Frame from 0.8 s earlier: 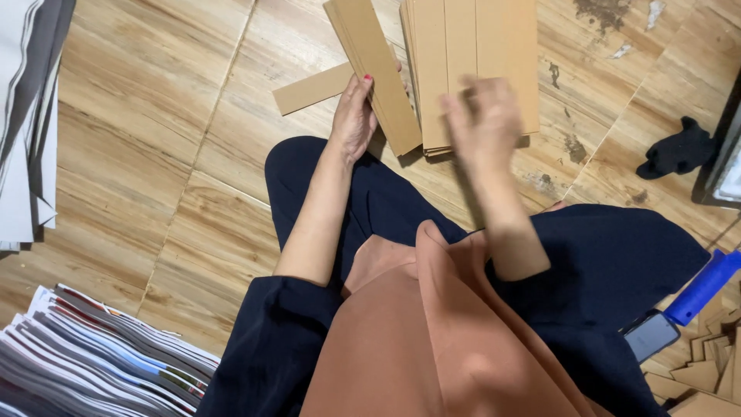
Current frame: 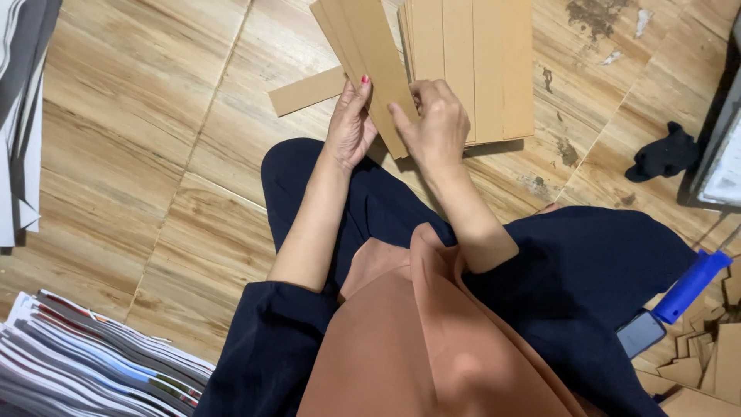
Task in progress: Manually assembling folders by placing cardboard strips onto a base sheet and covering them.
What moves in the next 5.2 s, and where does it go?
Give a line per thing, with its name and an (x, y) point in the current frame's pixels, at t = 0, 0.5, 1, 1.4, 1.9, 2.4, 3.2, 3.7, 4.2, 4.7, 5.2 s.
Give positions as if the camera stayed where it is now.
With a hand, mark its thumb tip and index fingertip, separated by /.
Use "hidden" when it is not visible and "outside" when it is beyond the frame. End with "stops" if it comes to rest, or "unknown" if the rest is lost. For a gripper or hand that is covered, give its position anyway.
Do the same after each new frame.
bunch of cardboard strips: (361, 70) (352, 76) (361, 74) (180, 88) (172, 236) stops
brown cardboard strip: (321, 86) (321, 86) (321, 86) (321, 86) (321, 86) (321, 86) (203, 158) (184, 239) stops
brown cardboard strip: (386, 64) (530, 65) (519, 64) (518, 70) stops
stack of cardboard sheets: (469, 67) (469, 67) (469, 67) (469, 67) (469, 67) (477, 67) (473, 73) (473, 73) (477, 80) stops
left hand: (366, 81)/(369, 63) (353, 78)/(355, 69) (353, 78)/(355, 66) (161, 81)/(139, 74) (191, 143)/(148, 148) outside (230, 214)/(202, 200) (265, 102)/(262, 86) (428, 18)/(419, 9) (448, 175)/(416, 79) (435, 165)/(413, 89)
right hand: (394, 104)/(414, 90) (541, 84)/(547, 75) (525, 84)/(543, 76) (550, 103)/(552, 95) (485, 147)/(539, 78) (490, 157)/(544, 90) (487, 155)/(540, 93) (498, 152)/(537, 94) (506, 148)/(535, 90) (509, 152)/(543, 92) (515, 146)/(539, 95)

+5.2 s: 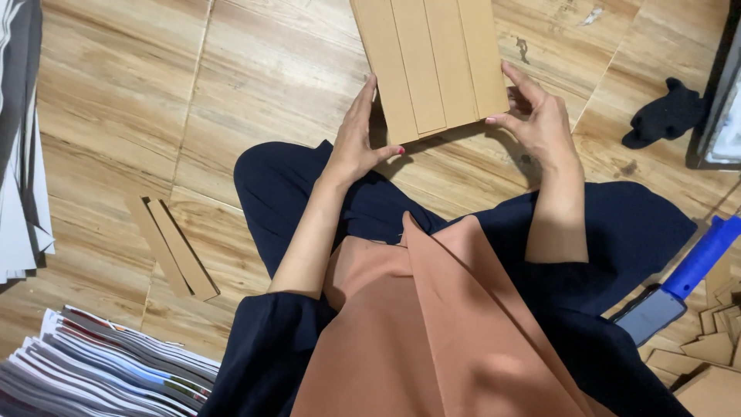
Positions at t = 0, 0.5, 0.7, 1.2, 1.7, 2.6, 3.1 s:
brown cardboard strip: (482, 46) (481, 45) (480, 42) (481, 36) (479, 41) (482, 31) (482, 31)
left hand: (406, 152)/(371, 76) (411, 150)/(373, 80) (413, 149)/(373, 78) outside unknown
right hand: (486, 123)/(504, 65) (485, 124)/(503, 66) (483, 125)/(503, 64) (462, 129)/(508, 53) (455, 132)/(512, 52) (544, 128)/(558, 113) (486, 106)/(498, 84)

